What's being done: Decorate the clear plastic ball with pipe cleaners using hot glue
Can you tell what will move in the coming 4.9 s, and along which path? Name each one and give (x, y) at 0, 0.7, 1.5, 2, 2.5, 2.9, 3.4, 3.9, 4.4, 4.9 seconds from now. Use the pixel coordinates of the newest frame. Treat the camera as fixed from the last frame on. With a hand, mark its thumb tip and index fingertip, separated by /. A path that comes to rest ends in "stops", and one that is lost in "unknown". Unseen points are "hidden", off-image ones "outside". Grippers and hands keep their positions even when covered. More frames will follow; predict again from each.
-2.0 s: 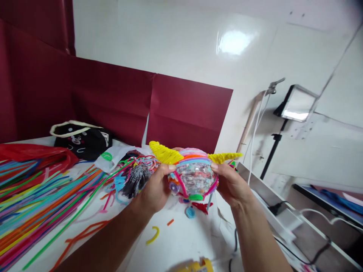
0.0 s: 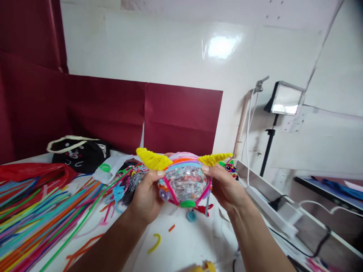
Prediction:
decorated clear plastic ball with yellow horns: (185, 181) (186, 181) (186, 181) (186, 180) (183, 179) (181, 179) (180, 176) stops
left hand: (166, 172)/(173, 154) (167, 173)/(176, 154) (167, 171)/(178, 154) (172, 169)/(178, 155) (170, 168)/(177, 162) (167, 168)/(173, 161) (167, 167)/(174, 157) (166, 165)/(175, 158) (167, 163)/(175, 158) (168, 162)/(176, 159)
right hand: (200, 168)/(198, 165) (201, 167)/(200, 168) (201, 166)/(199, 167) (199, 167)/(198, 169) (198, 169)/(198, 169) (198, 170)/(199, 168) (195, 167)/(199, 170) (195, 165)/(199, 173) (194, 165)/(196, 171) (193, 165)/(192, 167)

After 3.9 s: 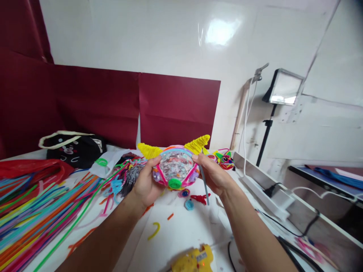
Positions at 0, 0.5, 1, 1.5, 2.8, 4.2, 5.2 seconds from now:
decorated clear plastic ball with yellow horns: (176, 167) (176, 167) (176, 166) (182, 161) (186, 159) (174, 185) (172, 184)
light blue pipe cleaner: (189, 153) (188, 152) (189, 153) (197, 149) (197, 147) (177, 172) (177, 171)
left hand: (162, 157)/(170, 150) (163, 155)/(171, 150) (163, 154)/(172, 151) (160, 151)/(176, 153) (158, 156)/(162, 154) (175, 207)/(177, 160) (173, 198)/(178, 161)
right hand: (190, 156)/(195, 163) (190, 156)/(192, 162) (189, 156)/(188, 159) (196, 152)/(192, 154) (197, 152)/(194, 152) (178, 173)/(182, 161) (179, 173)/(183, 163)

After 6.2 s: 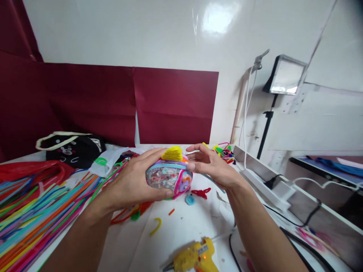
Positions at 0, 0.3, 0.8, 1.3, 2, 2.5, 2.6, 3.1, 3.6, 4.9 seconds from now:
decorated clear plastic ball with yellow horns: (169, 176) (171, 177) (172, 177) (176, 176) (184, 155) (178, 162) (177, 162) (173, 166) (170, 166) (154, 155)
light blue pipe cleaner: (181, 166) (181, 167) (179, 167) (182, 166) (199, 145) (189, 152) (188, 153) (183, 158) (180, 159) (186, 152)
left hand: (173, 190)/(169, 152) (175, 191)/(173, 153) (175, 192)/(177, 154) (180, 192)/(180, 155) (150, 160)/(142, 155) (171, 150)/(175, 147) (170, 150)/(175, 148) (169, 154)/(173, 153) (167, 156)/(172, 154) (145, 147)/(147, 143)
right hand: (185, 167)/(188, 153) (183, 172)/(188, 155) (182, 169)/(185, 158) (183, 168)/(182, 155) (199, 147)/(198, 143) (190, 154)/(192, 148) (189, 155)/(191, 147) (183, 159)/(186, 150) (180, 159)/(183, 153) (225, 183)/(227, 186)

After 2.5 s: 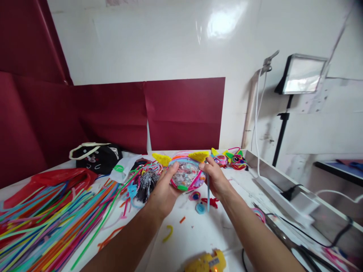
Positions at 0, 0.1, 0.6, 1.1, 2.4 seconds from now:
decorated clear plastic ball with yellow horns: (187, 173) (186, 174) (182, 176) (180, 176) (165, 165)
light blue pipe cleaner: (197, 163) (196, 164) (191, 168) (189, 169) (195, 161)
left hand: (179, 162)/(184, 158) (179, 162)/(183, 159) (178, 165)/(182, 163) (176, 166)/(181, 163) (156, 157)/(158, 154)
right hand: (197, 166)/(200, 158) (197, 167)/(199, 158) (192, 170)/(194, 160) (189, 170)/(192, 162) (231, 199)/(234, 202)

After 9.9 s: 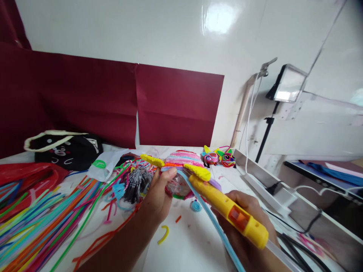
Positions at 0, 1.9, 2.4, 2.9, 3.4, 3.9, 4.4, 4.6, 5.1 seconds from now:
decorated clear plastic ball with yellow horns: (183, 174) (183, 173) (183, 174) (174, 166) (178, 168) (180, 170) (181, 172) (180, 172) (175, 170)
light blue pipe cleaner: (201, 202) (215, 205) (210, 204) (207, 199) (211, 206) (207, 178) (203, 171) (202, 170) (200, 167)
yellow hot glue gun: hidden hidden (256, 196) (217, 234) (211, 242) stops
left hand: (177, 171)/(175, 156) (169, 162)/(174, 157) (169, 161)/(175, 159) (156, 154)/(166, 149) (160, 159)/(167, 152) (168, 161)/(172, 156) (164, 162)/(172, 154) (162, 160)/(171, 153) (156, 155)/(170, 149)

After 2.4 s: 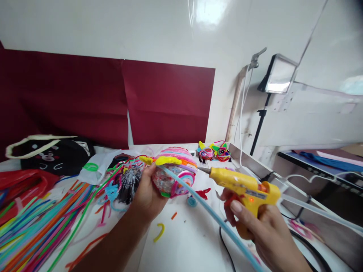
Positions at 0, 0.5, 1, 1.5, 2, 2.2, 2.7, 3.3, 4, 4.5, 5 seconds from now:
decorated clear plastic ball with yellow horns: (174, 172) (164, 164) (169, 166) (170, 169) (172, 170) (171, 170) (166, 169) (166, 171) (169, 172) (172, 172) (172, 171)
light blue pipe cleaner: (201, 200) (198, 196) (203, 202) (194, 175) (193, 168) (191, 167) stops
yellow hot glue gun: (245, 189) (211, 229) (206, 236) stops
left hand: (158, 160)/(165, 157) (145, 154)/(155, 148) (150, 158)/(156, 151) (156, 160)/(162, 155) (154, 161)/(162, 152) (152, 160)/(161, 152) (144, 155)/(159, 148) (144, 160)/(165, 153) (150, 160)/(166, 155) (153, 159)/(168, 155) (154, 158)/(169, 153)
right hand: (229, 203)/(227, 211) (211, 247)/(219, 250) (222, 201)/(211, 203) (193, 182)/(199, 191) (195, 170)/(199, 179) (192, 171)/(199, 176) (190, 169)/(197, 173) (190, 171)/(197, 173) (191, 168)/(198, 173) (192, 172)/(199, 161) (193, 171)/(189, 158)

